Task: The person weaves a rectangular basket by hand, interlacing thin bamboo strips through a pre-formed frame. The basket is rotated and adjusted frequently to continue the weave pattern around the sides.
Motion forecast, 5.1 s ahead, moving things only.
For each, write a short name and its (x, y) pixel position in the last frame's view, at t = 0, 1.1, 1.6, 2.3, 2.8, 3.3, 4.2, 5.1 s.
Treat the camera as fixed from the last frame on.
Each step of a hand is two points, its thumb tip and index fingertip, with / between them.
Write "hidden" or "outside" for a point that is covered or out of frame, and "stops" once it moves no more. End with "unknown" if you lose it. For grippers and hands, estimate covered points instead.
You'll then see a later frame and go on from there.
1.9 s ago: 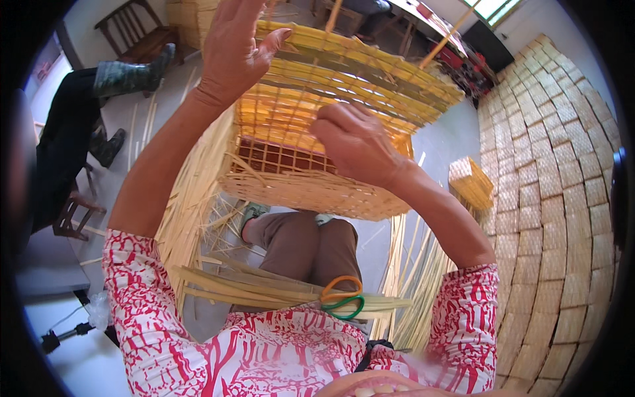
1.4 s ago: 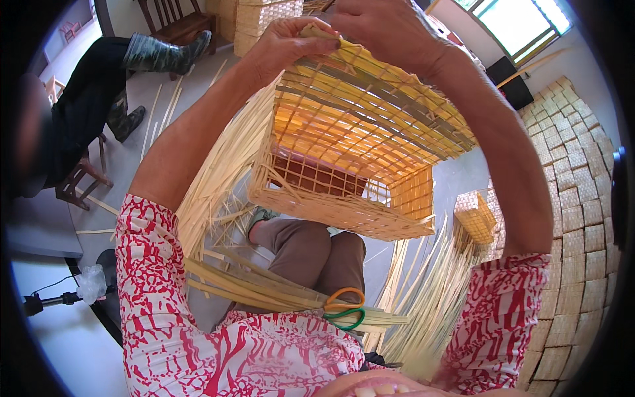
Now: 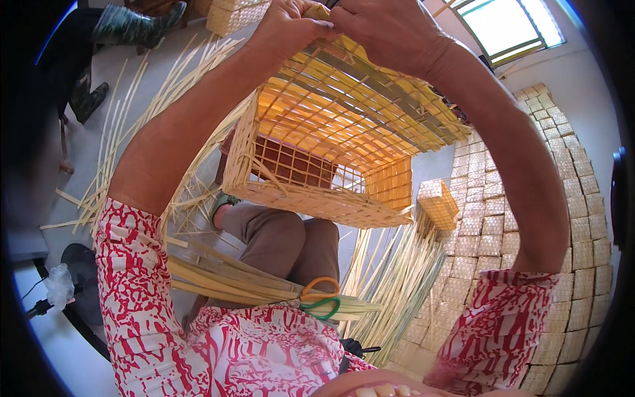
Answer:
rectangular woven bamboo basket: (332, 134) (347, 137) (352, 137) (355, 138) (356, 141) (352, 138) (352, 139) (343, 139)
thin bamboo strip: hidden (386, 47) (386, 44) (395, 40) (387, 49) (373, 51) (367, 52) hidden
left hand: (328, 27)/(329, 22) (355, 69)/(371, 66) (361, 83)/(370, 72) (378, 69)/(380, 66) (365, 82)/(368, 77) (355, 66)/(348, 55) (348, 65)/(353, 46) (271, 88)/(272, 72)
right hand: (354, 36)/(353, 23) (373, 82)/(366, 77) (365, 108)/(368, 84) (373, 117)/(365, 94) (388, 69)/(402, 55) (389, 67)/(398, 80) (393, 70)/(400, 83) (325, 222)/(328, 206)

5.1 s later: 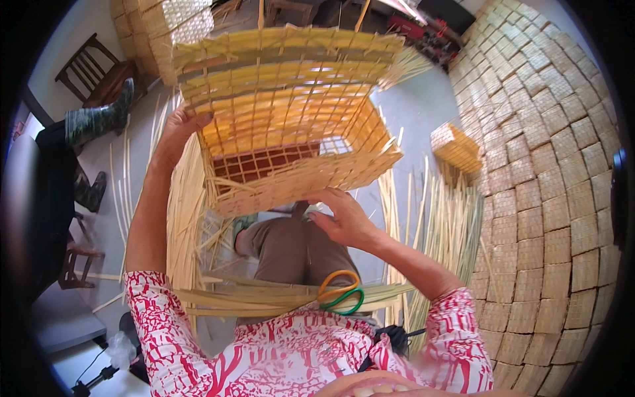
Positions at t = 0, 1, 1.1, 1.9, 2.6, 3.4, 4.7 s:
rectangular woven bamboo basket: (293, 124) (299, 124) (301, 124) (275, 135) (280, 154) (295, 159) (294, 161)
left hand: (204, 112)/(202, 96) (321, 207)/(327, 170) (313, 200)/(314, 163) (186, 133)/(190, 135) (224, 178)/(218, 127) (260, 181)/(261, 127) (258, 176)/(268, 146)
right hand: (311, 215)/(307, 198) (400, 105)/(386, 103) (405, 108)/(392, 106) (296, 60)/(301, 29) (286, 87)/(291, 88) (285, 87)/(292, 88) (278, 95)/(295, 99)

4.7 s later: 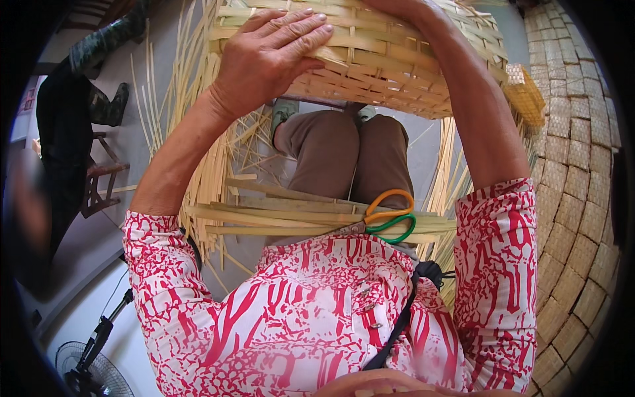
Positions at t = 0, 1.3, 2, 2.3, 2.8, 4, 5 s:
rectangular woven bamboo basket: (367, 50) (362, 48) (369, 51) (359, 60) (341, 20) (330, 30) (327, 45)
left hand: (319, 61)/(337, 26) (367, 77)/(391, 38) (381, 64)/(393, 33) (376, 52)/(390, 30) (312, 34)/outside (333, 54)/(356, 23) (359, 59)/(378, 33)

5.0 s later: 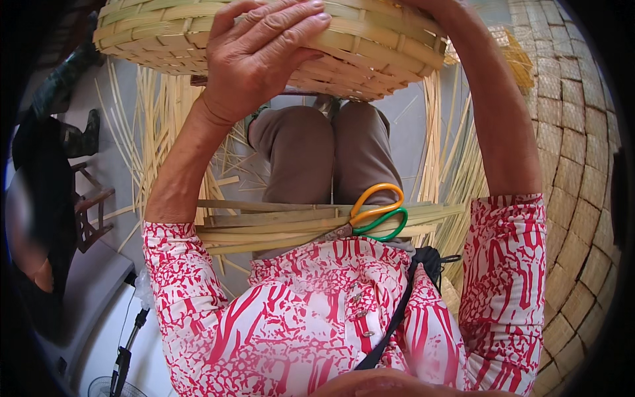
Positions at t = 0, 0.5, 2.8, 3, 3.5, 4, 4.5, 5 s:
rectangular woven bamboo basket: (278, 40) (280, 32) (267, 36) (263, 26) (260, 27) (248, 43) outside (223, 3)
left hand: (314, 49)/(329, 16) (347, 58)/(366, 23) (374, 63)/(397, 35) (388, 73)/(416, 43) (401, 66)/(419, 43) (400, 72)/(417, 56) (317, 61)/(337, 32) (161, 98)/(147, 65)

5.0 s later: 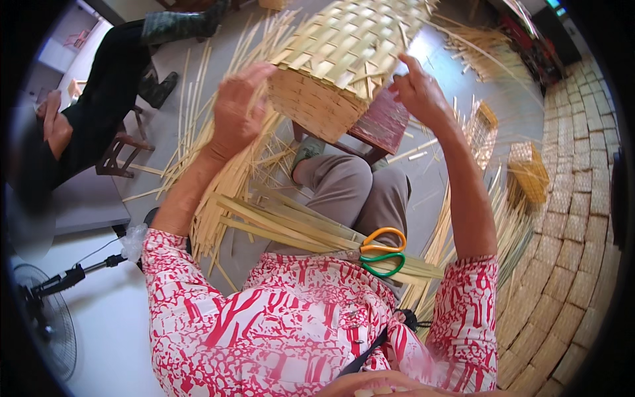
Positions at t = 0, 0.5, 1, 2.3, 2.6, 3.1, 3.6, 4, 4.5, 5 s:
rectangular woven bamboo basket: (342, 60) (351, 39) (351, 60) (353, 60) (353, 66) (378, 88) (379, 91) (352, 84) (364, 92) (352, 91)
thin bamboo strip: (476, 50) (476, 50) (476, 50) (444, 136) outside outside outside (261, 29) (385, 88) (365, 117)
left hand: (266, 99)/(279, 70) (340, 92)/(354, 61) (264, 64)/(282, 45) (289, 111)/(300, 99) (421, 106)/(425, 100) (439, 55)/(438, 51) (436, 51)/(434, 44) (416, 56)/(416, 51) (393, 62)/(394, 64) (334, 128)/(337, 130)
right hand: (401, 77)/(400, 60) (379, 85)/(392, 56) (419, 134)/(416, 119) (424, 66)/(419, 57) (439, 43)/(443, 44) (445, 41)/(448, 28) (438, 39)/(440, 39) (426, 59)/(423, 51) (405, 71)/(406, 72) (406, 89)/(407, 68)

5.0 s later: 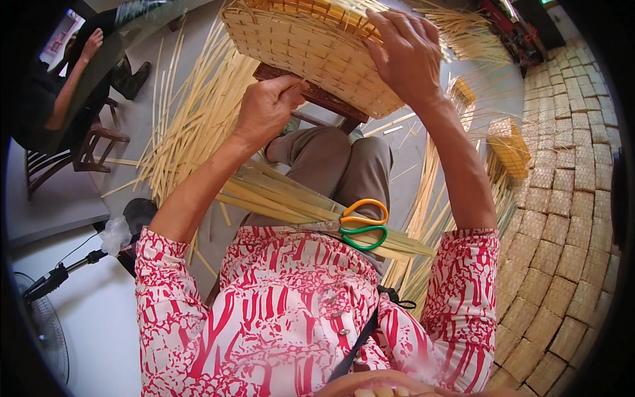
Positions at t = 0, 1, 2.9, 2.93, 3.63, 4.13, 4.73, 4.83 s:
rectangular woven bamboo basket: (322, 50) (335, 54) (335, 38) (336, 38) (332, 35) (340, 58) (337, 34) (338, 36)
thin bamboo strip: (332, 65) (326, 83) (360, 46) (361, 46) (373, 52) (368, 37) (377, 53) (378, 55)
left hand: (304, 85)/(309, 88) (311, 99)/(317, 110) (359, 49)/(364, 43) (363, 50)/(368, 44) (355, 66)/(364, 58) (351, 51)/(357, 49) (359, 65)/(369, 57) (363, 68)/(369, 62)
right hand: (374, 41)/(373, 19) (314, 95)/(315, 96) (369, 75)/(354, 43) (371, 75)/(356, 42) (363, 78)/(350, 57) (356, 65)/(344, 44) (369, 76)/(355, 62) (373, 82)/(359, 66)

